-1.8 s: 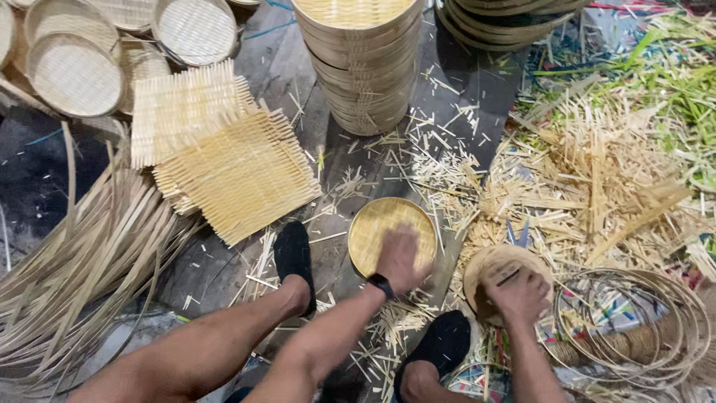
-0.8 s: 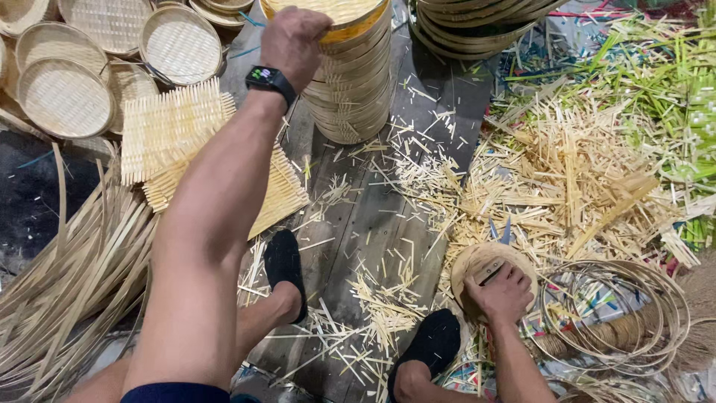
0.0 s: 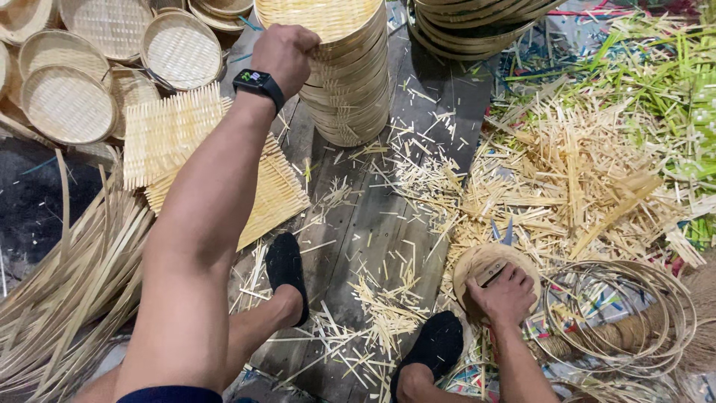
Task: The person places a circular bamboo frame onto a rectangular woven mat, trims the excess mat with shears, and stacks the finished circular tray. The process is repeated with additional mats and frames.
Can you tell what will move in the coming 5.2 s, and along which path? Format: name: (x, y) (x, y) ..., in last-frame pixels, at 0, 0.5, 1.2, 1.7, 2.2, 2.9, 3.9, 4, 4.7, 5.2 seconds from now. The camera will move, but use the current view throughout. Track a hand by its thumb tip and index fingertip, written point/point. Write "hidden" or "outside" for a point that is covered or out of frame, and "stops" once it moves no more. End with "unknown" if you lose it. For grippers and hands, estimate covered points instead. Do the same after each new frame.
round yellow woven bamboo tray: (320, 13) (330, 28) (294, 58) (248, 26) hidden hidden hidden hidden hidden hidden
tall stack of round bamboo trays: (341, 87) (341, 87) (335, 105) (301, 60) (268, 8) outside (294, 33) (294, 33) hidden hidden
round wooden mold stand: (496, 281) (496, 286) (483, 283) (483, 283) (483, 283) (483, 283) (483, 283) (483, 283) (514, 329) (596, 389)
left hand: (300, 50)/(316, 46) (347, 141)/(330, 108) (379, 160)/(327, 152) (353, 128)/(299, 132) (318, 68)/(269, 81) (306, 28)/(270, 63) (397, 162)/(388, 140) (405, 192)/(400, 172) (398, 328)/(395, 314) (380, 296)/(377, 286)
right hand: (467, 282)/(510, 267) (490, 284)/(523, 256) (426, 144)/(446, 121) (423, 154)/(440, 133) (422, 150)/(436, 130) (421, 146)/(433, 127) (435, 153)/(448, 131) (449, 171)/(456, 146) (489, 341)/(531, 309) (592, 402)/(608, 395)

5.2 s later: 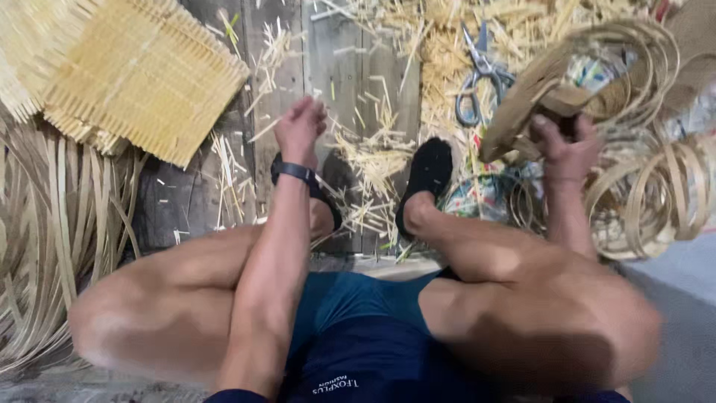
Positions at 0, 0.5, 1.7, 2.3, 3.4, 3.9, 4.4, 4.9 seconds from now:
round wooden mold stand: (543, 98) (623, 138) (489, 101) (312, 76) (359, 79) stops
rectangular woven bamboo mat: (145, 78) (145, 78) (145, 78) (145, 78) (121, 72) (90, 59) (145, 71) (141, 67)
left hand: (316, 110)/(311, 102) (267, 107)/(265, 97) (382, 110)/(389, 114) (277, 105)/(276, 94) (129, 122)/(89, 140) (68, 118)/(72, 125) (193, 110)/(145, 92) (220, 110)/(159, 73)
right hand: (538, 124)/(553, 112) (617, 169)/(647, 151) (509, 129)/(490, 115) (372, 100)/(355, 77) (406, 120)/(399, 129) (410, 116)/(402, 123) stops

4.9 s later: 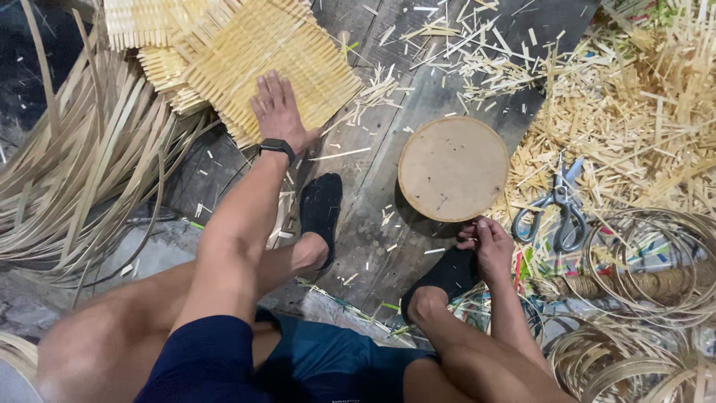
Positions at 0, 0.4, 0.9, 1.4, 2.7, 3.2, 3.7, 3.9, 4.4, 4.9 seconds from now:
rectangular woven bamboo mat: (272, 69) (272, 68) (279, 73) (461, 151) (447, 166) (461, 176) stops
circular bamboo frame: hidden hidden hidden hidden hidden hidden (651, 309) (615, 221) (499, 201) (478, 152)
left hand: (314, 129)/(282, 78) (324, 122)/(301, 79) (329, 120)/(324, 102) (428, 212)/(454, 195) (397, 157)/(391, 149) (399, 135)/(371, 99) (616, 259)/(639, 235) (516, 144)/(528, 164) (452, 109)/(441, 134) (411, 108)/(409, 126)
right hand: (482, 222)/(472, 221) (482, 224)/(473, 222) (484, 228)/(475, 226) (542, 211)/(515, 201) (674, 223)/(679, 219) (582, 304)/(590, 300) outside outside (628, 199)/(582, 201) (558, 185)/(552, 168)

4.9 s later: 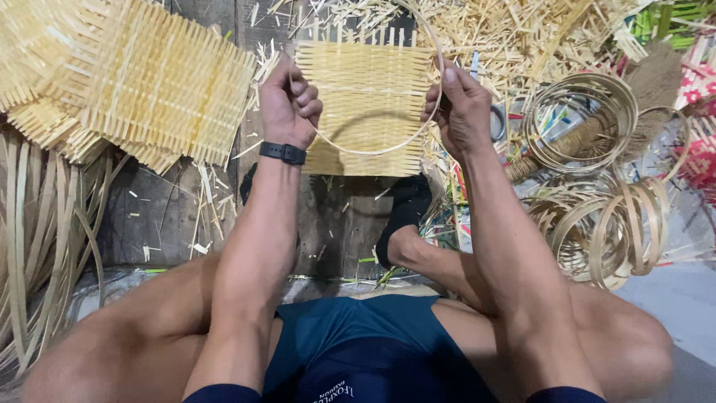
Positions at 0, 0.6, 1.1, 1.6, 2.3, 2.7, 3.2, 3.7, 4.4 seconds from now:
rectangular woven bamboo mat: (360, 106) (360, 106) (360, 106) (360, 106) (360, 106) (360, 106) (374, 115) (372, 119) (361, 132)
circular bamboo frame: (366, 74) (353, 107) (356, 112) (355, 110) (354, 123) (341, 113) (351, 132) (347, 132) (344, 135)
left hand: (285, 57)/(292, 76) (298, 108)/(291, 102) (303, 109)/(296, 104) (301, 108)/(294, 103) (306, 108)/(296, 114) (314, 76)/(302, 82) (342, 74)/(342, 68) (346, 71)/(345, 70) (341, 68)/(331, 74)
right hand: (444, 73)/(435, 62) (406, 107)/(409, 101) (407, 110)/(413, 103) (406, 108)/(412, 102) (409, 117)/(410, 116) (402, 108)/(404, 107) (334, 170)/(329, 146) (333, 180)/(330, 165) (355, 77)/(349, 73)

